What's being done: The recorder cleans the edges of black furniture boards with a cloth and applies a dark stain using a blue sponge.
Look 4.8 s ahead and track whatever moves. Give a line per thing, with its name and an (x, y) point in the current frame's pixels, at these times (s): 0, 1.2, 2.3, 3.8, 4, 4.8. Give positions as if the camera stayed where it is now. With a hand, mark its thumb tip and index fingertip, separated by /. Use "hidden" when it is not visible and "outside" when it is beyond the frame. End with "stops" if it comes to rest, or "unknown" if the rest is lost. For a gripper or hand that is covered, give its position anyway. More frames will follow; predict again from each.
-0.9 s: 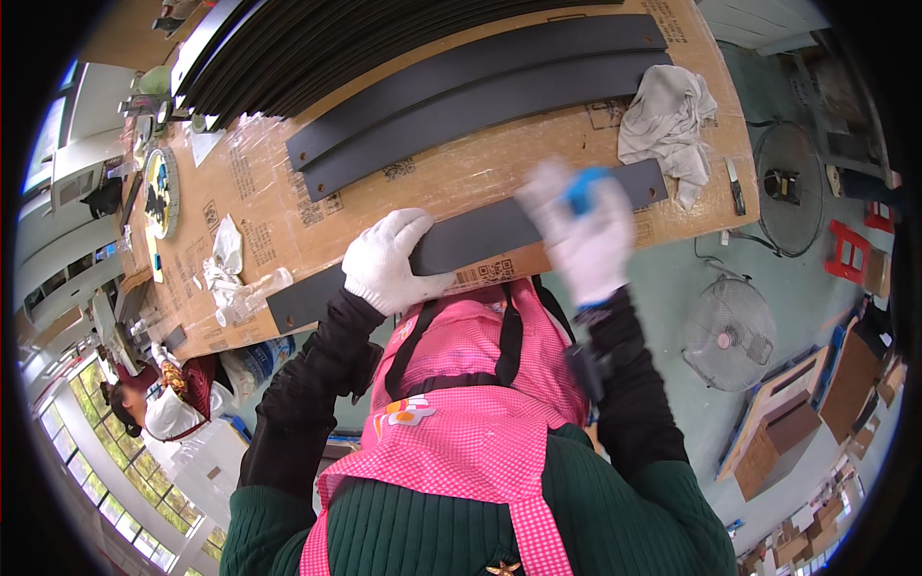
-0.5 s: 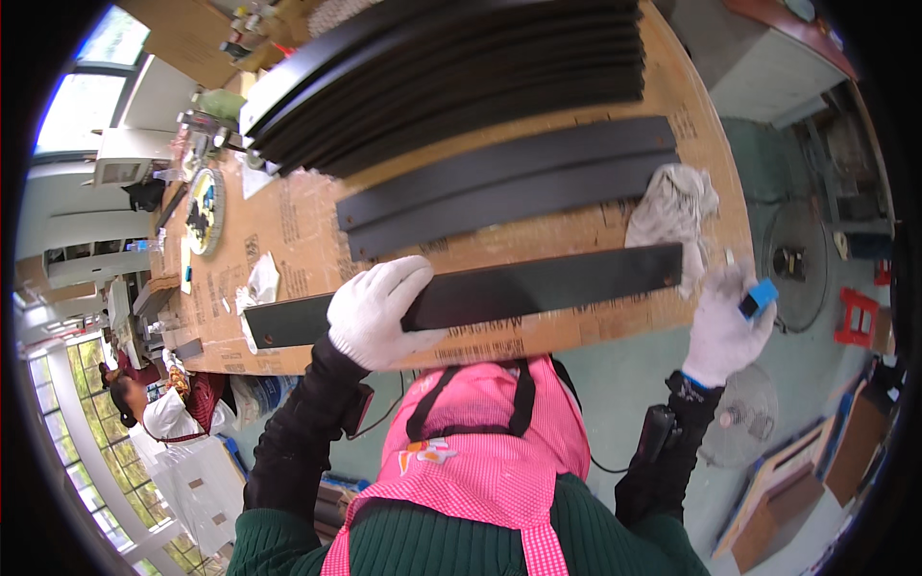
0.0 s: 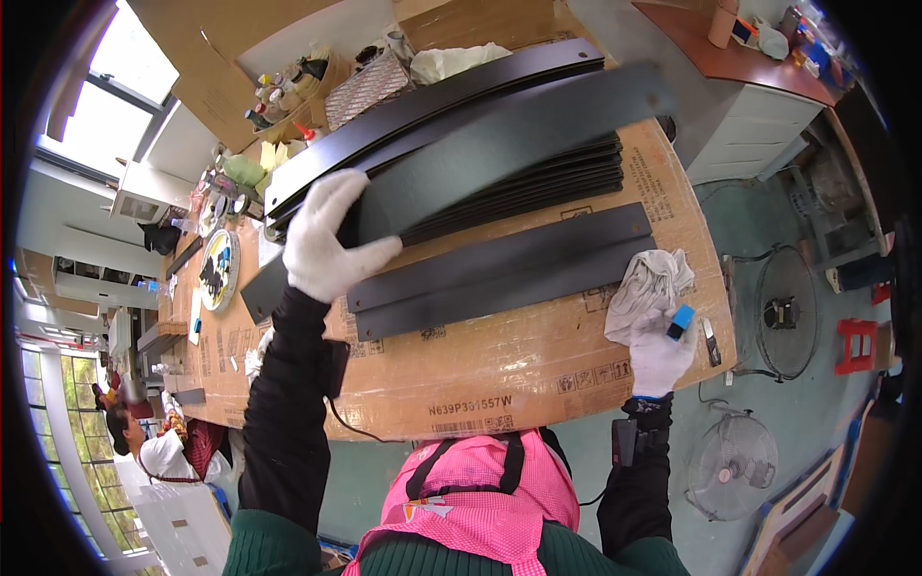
long black furniture board: (439, 173) (444, 122) (431, 123) (431, 123) hidden hidden
blue sponge: (680, 321) (655, 324) (652, 319) (319, 313) stops
clear plastic bottle: (306, 398) (306, 398) (306, 398) (293, 402) (296, 402) (293, 372)
left hand: (386, 243)/(363, 184) (385, 173)/(376, 136) (505, 298)/(511, 282) (357, 420)/(356, 419) (341, 402)/(326, 385) (340, 442)/(341, 435)
right hand: (696, 321)/(679, 314) (673, 325)/(650, 317) (671, 322)/(654, 304) (334, 338)/(332, 309) (373, 400)/(368, 387) (443, 573)/outside

